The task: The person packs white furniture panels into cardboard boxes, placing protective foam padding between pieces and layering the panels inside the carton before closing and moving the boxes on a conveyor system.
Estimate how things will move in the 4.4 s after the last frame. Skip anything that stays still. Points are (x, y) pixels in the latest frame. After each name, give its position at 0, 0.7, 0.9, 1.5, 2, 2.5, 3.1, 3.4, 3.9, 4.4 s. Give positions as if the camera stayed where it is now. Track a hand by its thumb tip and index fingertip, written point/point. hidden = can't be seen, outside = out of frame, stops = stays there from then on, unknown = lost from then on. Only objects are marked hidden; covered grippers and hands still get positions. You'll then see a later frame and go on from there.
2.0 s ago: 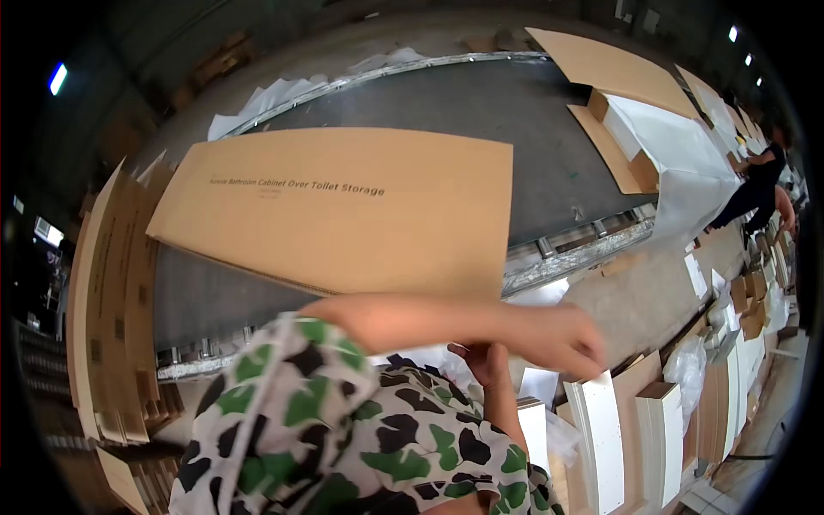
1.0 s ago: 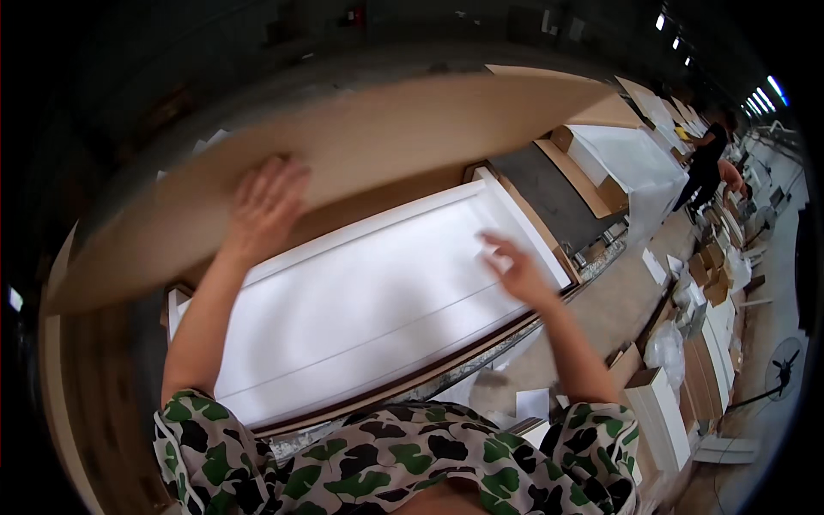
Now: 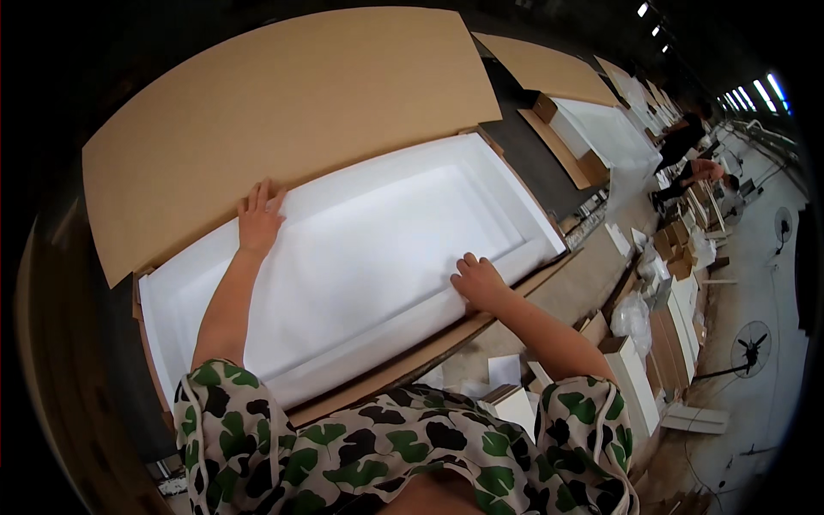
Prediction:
white foam box liner: (354, 264) (321, 296) (510, 228) stops
narrow white drilled panel: (518, 412) (518, 412) (518, 412) (518, 412) (518, 412) (518, 412) (518, 412) (564, 390) (564, 394) (565, 437)
left hand: (281, 219)/(284, 191) (252, 382)/(226, 392) (235, 328)/(220, 330) (579, 275)/(579, 273) (618, 351)/(620, 349) (616, 323)/(613, 321) (571, 337)/(568, 337) (559, 344)/(562, 344) (562, 360)/(558, 352) (575, 418)/(574, 408)
right hand: (471, 302)/(462, 281) (507, 281)/(510, 269) (556, 290)/(558, 282) (534, 442)/(531, 450) (531, 429)/(522, 433) (534, 390)/(522, 395) (549, 363)/(541, 366) (549, 364)/(540, 372) (549, 379)/(539, 378) (540, 417)/(537, 405)

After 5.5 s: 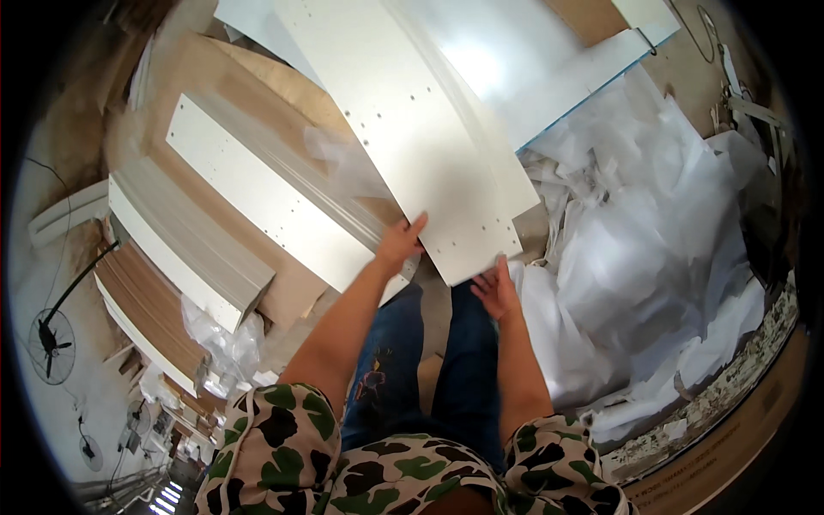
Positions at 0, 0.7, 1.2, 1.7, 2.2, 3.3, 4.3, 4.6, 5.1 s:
narrow white drilled panel: (406, 129) (529, 344) hidden outside (666, 472) (660, 464) (648, 461) stops
left hand: (424, 216)/(422, 227) (426, 229)/(464, 220) unknown
right hand: (500, 257)/(484, 260) (593, 473)/(590, 462) outside outside outside (569, 506)/(579, 512) outside outside (331, 409)/(327, 394)

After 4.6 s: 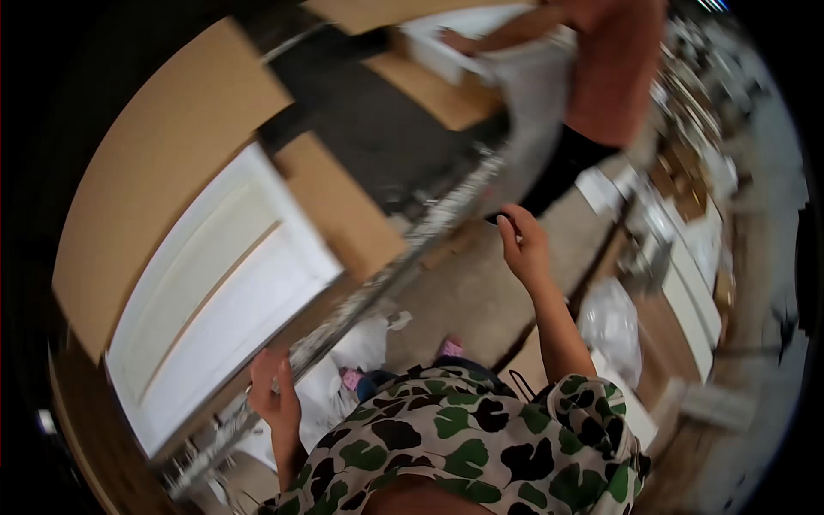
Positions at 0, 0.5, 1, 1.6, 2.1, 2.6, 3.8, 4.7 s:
wide white drilled panel: hidden (691, 328) (691, 328) (691, 328) (691, 328) (691, 328) (695, 321) (703, 310)
small white foam block: hidden hidden hidden hidden hidden hidden (668, 326) (677, 297)
left hand: (282, 363)/(282, 355) (564, 287)/(570, 283) (613, 235)/(611, 233) (610, 247)/(603, 245) (599, 257)/(592, 255) (614, 249)/(608, 249) (681, 273)/(677, 272) (691, 294)/(682, 287)
right hand: (502, 223)/(504, 211) (531, 374)/(531, 378) (571, 342)/(569, 347) (603, 340)/(598, 344) (587, 355)/(582, 360) (583, 344)/(580, 356) (673, 318)/(664, 327) (682, 294)/(676, 303)

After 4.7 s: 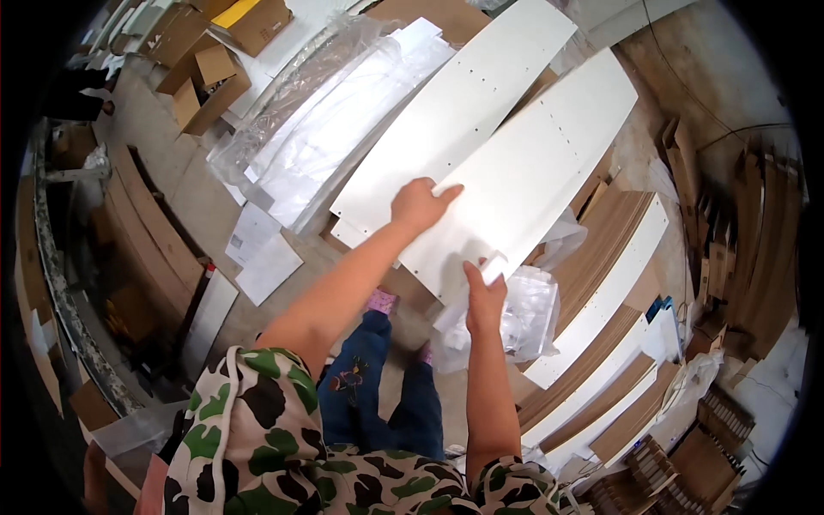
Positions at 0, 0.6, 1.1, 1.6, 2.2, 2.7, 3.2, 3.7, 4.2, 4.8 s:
wide white drilled panel: (521, 180) (448, 136) (452, 137) (469, 209) (511, 345) outside outside outside outside outside
small white foam block: (474, 290) (394, 264) (385, 289) (423, 420) (469, 468) outside outside outside outside outside
left hand: (460, 190)/(434, 199) (373, 181)/(350, 185) (363, 199)/(340, 201) (371, 320)/(369, 334) (478, 209)/(476, 212) (598, 496)/(603, 484) outside outside outside outside
right hand: (468, 264)/(480, 260) (382, 241)/(397, 243) (373, 269)/(387, 264) (439, 418)/(434, 392) (490, 461)/(488, 451) outside outside outside outside outside

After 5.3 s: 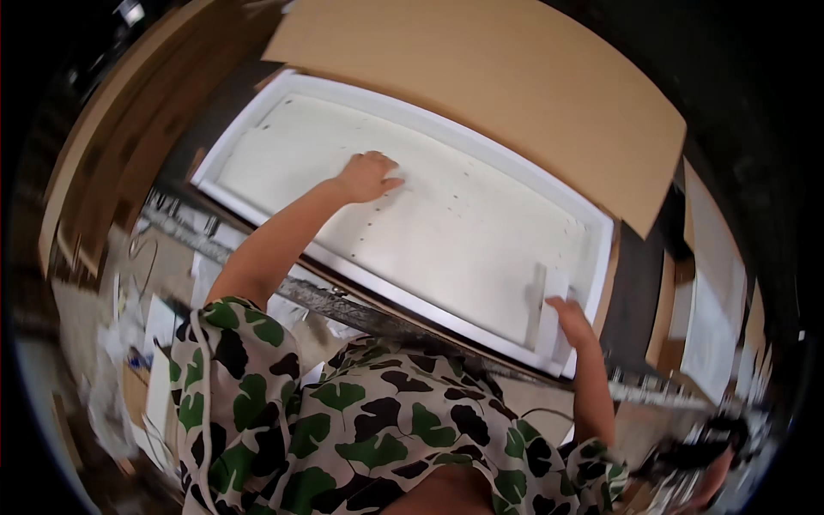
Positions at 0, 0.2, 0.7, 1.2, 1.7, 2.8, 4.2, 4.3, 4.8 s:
wide white drilled panel: (386, 238) (394, 233) (395, 241) (402, 249) (392, 249) (400, 259) (369, 247) stops
small white foam block: (552, 312) (569, 324) (570, 332) (617, 323) (570, 335) (569, 330) (407, 186) (410, 186) (401, 187)
left hand: (398, 184)/(389, 176) (380, 175)/(361, 178) (363, 171)/(345, 168) (371, 175)/(350, 177) (351, 179)/(335, 175) (343, 177)/(337, 175) (369, 207)/(362, 181) (371, 210)/(363, 184) (377, 208)/(360, 188)
right hand: (550, 299)/(550, 306) (568, 309)/(563, 314) (568, 315)/(560, 314) (613, 302)/(605, 309) (563, 319)/(563, 319) (561, 318)/(565, 324) (414, 205)/(418, 180) (417, 204)/(422, 182) (413, 203)/(415, 179)

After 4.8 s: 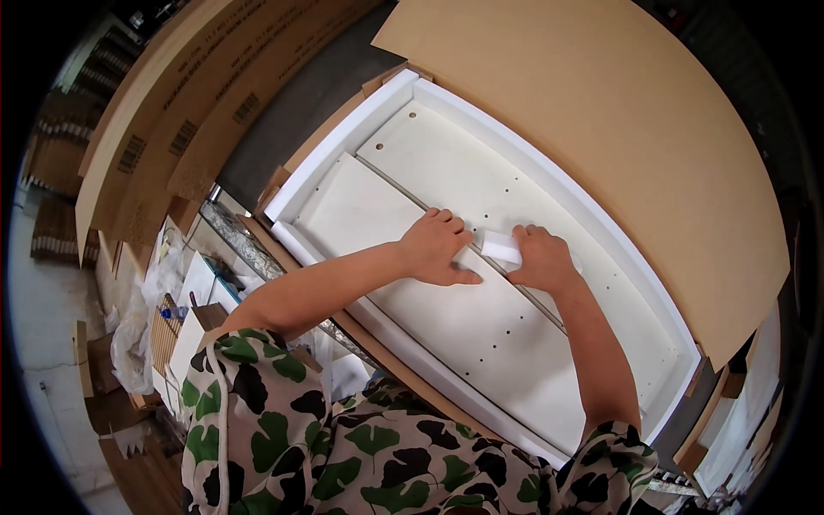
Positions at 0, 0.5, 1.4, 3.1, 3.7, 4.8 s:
wide white drilled panel: (457, 309) (457, 304) (460, 305) (529, 293) hidden hidden
small white foam block: (505, 248) (504, 248) (523, 253) hidden hidden hidden
thin white foam sheet: hidden hidden hidden (296, 274) (296, 274) (348, 241)
left hand: (475, 281)/(458, 246) (476, 282)/(463, 246) (478, 293)/(463, 257) (295, 385)/(299, 384) (358, 431)/(359, 431) (361, 394)/(355, 391)
right hand: (515, 273)/(523, 243) (519, 273)/(520, 242) (527, 279)/(538, 247) (657, 374)/(662, 357) (338, 385)/(332, 380) (351, 271)/(356, 264)

